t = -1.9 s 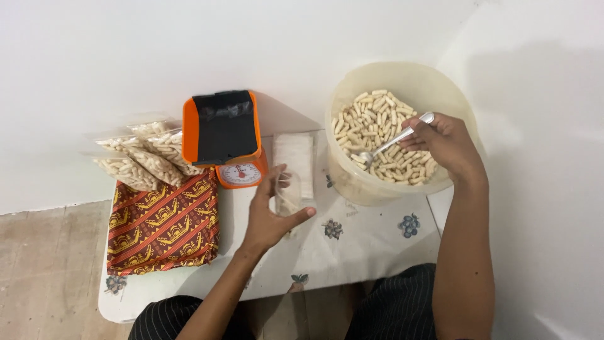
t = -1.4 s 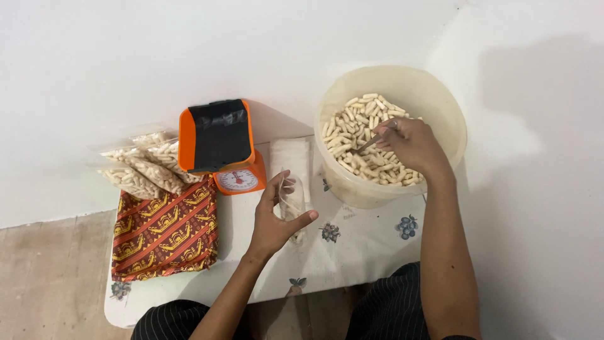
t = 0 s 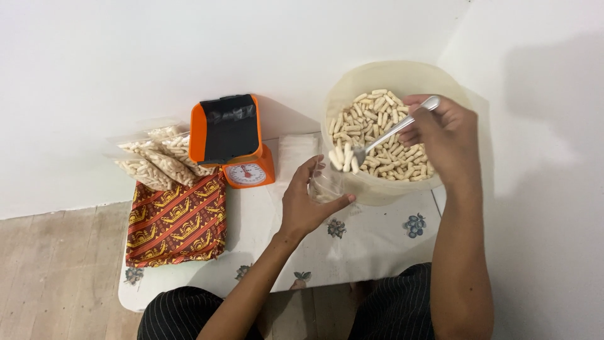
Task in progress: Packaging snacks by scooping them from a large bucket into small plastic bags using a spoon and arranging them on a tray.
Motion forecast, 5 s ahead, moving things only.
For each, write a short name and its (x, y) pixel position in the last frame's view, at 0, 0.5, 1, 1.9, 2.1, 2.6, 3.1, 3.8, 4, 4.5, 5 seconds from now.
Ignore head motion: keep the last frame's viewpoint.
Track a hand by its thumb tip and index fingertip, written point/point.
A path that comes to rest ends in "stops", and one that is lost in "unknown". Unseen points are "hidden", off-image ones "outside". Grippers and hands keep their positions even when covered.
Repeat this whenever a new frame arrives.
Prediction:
metal spoon: (391, 131) (378, 128) (384, 139) (398, 125) (400, 125) (345, 154) (404, 140) (366, 155) (355, 160) stops
small clear zip bag of snacks: (326, 187) (322, 185) (323, 186) (323, 186) (324, 185) (325, 185) (310, 206) (270, 204) (280, 209) (301, 228) (297, 235)
left hand: (353, 198)/(320, 158) (349, 200)/(315, 157) (351, 200)/(318, 157) (351, 199)/(318, 159) (351, 199)/(318, 159) (352, 198)/(318, 159) (314, 191)/(304, 166) (274, 192)/(253, 174) (267, 194)/(262, 184) (290, 211)/(290, 200) (288, 212)/(288, 203)
right hand: (418, 110)/(407, 103) (403, 115)/(402, 98) (394, 128)/(384, 128) (430, 107)/(420, 106) (432, 106)/(421, 103) (353, 139)/(348, 129) (427, 128)/(420, 128) (286, 226)/(285, 197) (296, 217)/(293, 194) (313, 207)/(311, 207) (306, 208)/(301, 205)

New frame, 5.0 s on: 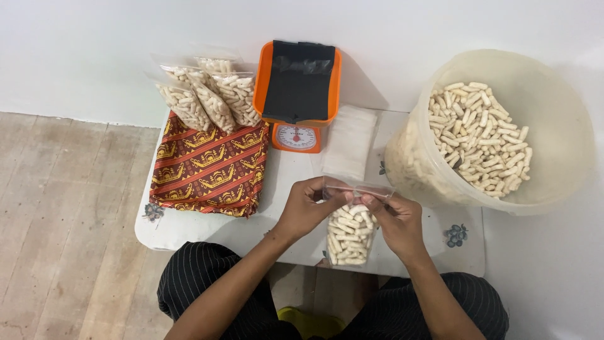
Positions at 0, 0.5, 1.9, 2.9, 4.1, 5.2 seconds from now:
small clear zip bag of snacks: (351, 225) (344, 201) (356, 214) (358, 218) (360, 217) (350, 186)
left hand: (349, 199)/(348, 189) (336, 179)/(337, 176) (348, 192)/(351, 189) (356, 203)/(355, 195) (347, 190)/(360, 188) (342, 180)/(321, 148)
right hand: (367, 199)/(360, 194) (351, 216)/(348, 192) (377, 199)/(369, 199) (372, 200)/(367, 202) (378, 193)/(371, 191) (335, 217)/(354, 186)

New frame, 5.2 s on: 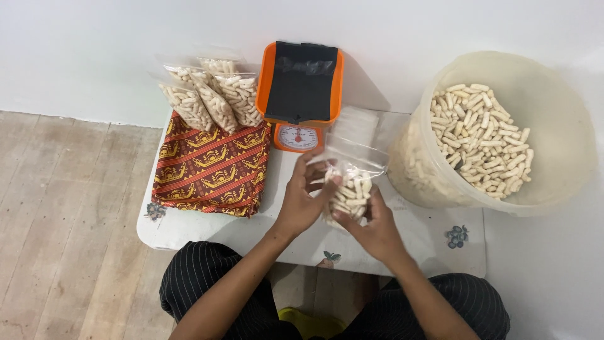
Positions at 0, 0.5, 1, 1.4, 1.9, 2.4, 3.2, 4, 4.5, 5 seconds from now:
metal spoon: (459, 165) (459, 165) (459, 165) (476, 152) (499, 133) (480, 133) (491, 130) (496, 134) (499, 141) (509, 147)
small clear zip bag of snacks: (350, 186) (331, 186) (328, 176) (336, 182) (337, 184) (337, 186) (350, 189) (392, 180) stops
left hand: (341, 180)/(321, 148) (361, 202)/(317, 144) (352, 190)/(312, 137) (356, 197)/(325, 142) (354, 194)/(323, 144) (350, 199)/(326, 148) (377, 206)/(345, 151) (422, 201)/(389, 145) (427, 201)/(394, 144) (424, 200)/(394, 143)
right hand: (336, 217)/(354, 186) (326, 212)/(340, 180) (467, 151)/(498, 124) (457, 176)/(457, 175) (496, 134)/(498, 125) (492, 129)/(480, 128) (531, 124)/(515, 117) (553, 125)/(537, 116) (543, 122)/(527, 108) (549, 138)/(538, 116)

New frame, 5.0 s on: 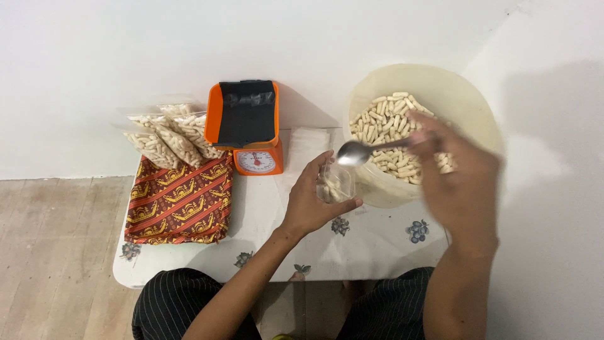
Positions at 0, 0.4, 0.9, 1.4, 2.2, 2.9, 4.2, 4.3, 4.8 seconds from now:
metal spoon: (387, 145) (396, 143) (407, 141) (417, 136) (408, 135) (409, 137) (402, 146) (406, 145) (414, 137)
right hand: (418, 133)/(412, 115) (411, 133)/(404, 131) (439, 128)/(424, 128) (443, 127)/(431, 126) (445, 123)/(429, 123) (449, 117)/(434, 118) (423, 134)/(411, 136) (433, 130)/(419, 133) (446, 123)/(431, 126)

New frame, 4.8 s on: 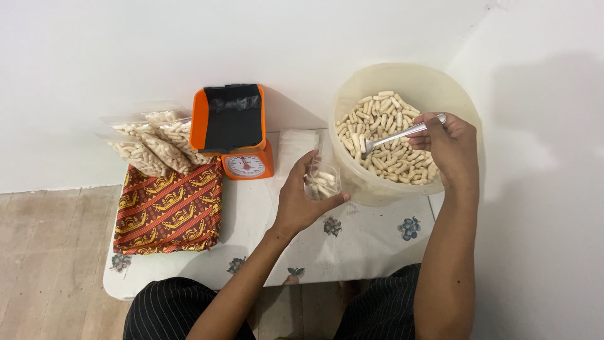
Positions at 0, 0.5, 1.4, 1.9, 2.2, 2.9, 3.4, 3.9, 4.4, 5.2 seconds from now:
metal spoon: (401, 134) (409, 130) (353, 159) (347, 158) (366, 140) (394, 139) (407, 130) (401, 129) (401, 140) (408, 141)
small clear zip bag of snacks: (323, 182) (323, 182) (332, 185) (333, 185) (329, 185) (322, 184) (324, 184) (324, 184) (327, 184) (303, 194)
left hand: (347, 196)/(316, 152) (348, 199)/(317, 152) (354, 200)/(322, 152) (353, 203)/(327, 155) (350, 203)/(324, 156) (348, 201)/(317, 153) (350, 200)/(319, 153) (349, 200)/(320, 153) (350, 201)/(320, 155) (319, 195)/(299, 156)
right hand: (432, 119)/(418, 122) (449, 111)/(434, 114) (366, 144)/(358, 149) (355, 150)/(352, 143) (397, 134)/(390, 126) (421, 123)/(406, 125) (446, 114)/(430, 116) (440, 113)/(424, 116) (441, 120)/(426, 114) (427, 131)/(420, 125)

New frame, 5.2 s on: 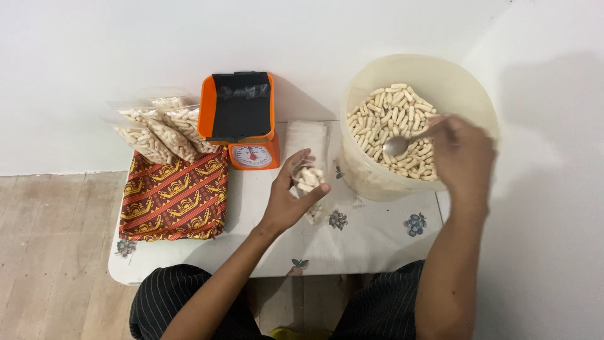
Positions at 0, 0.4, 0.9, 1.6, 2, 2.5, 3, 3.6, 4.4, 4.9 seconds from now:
small clear zip bag of snacks: (311, 189) (276, 199) (282, 208) (295, 224) (293, 228) (295, 227) (290, 227) (292, 227) (290, 231) (287, 230)
left hand: (327, 190)/(308, 151) (295, 201)/(266, 161) (273, 193)/(270, 170) (289, 201)/(286, 190) (288, 200)/(285, 195) (289, 201)/(289, 196) (286, 200)/(287, 196) (288, 199)/(288, 193) (288, 201)/(288, 197) (280, 198)/(282, 194)
right hand: (438, 128)/(430, 122) (373, 148)/(378, 137) (295, 220)/(296, 176) (307, 202)/(302, 192) (302, 199)/(297, 195) (309, 195)/(302, 196) (299, 199)/(297, 198) (303, 198)/(303, 192) (301, 199)/(301, 198) (304, 195)/(299, 194)

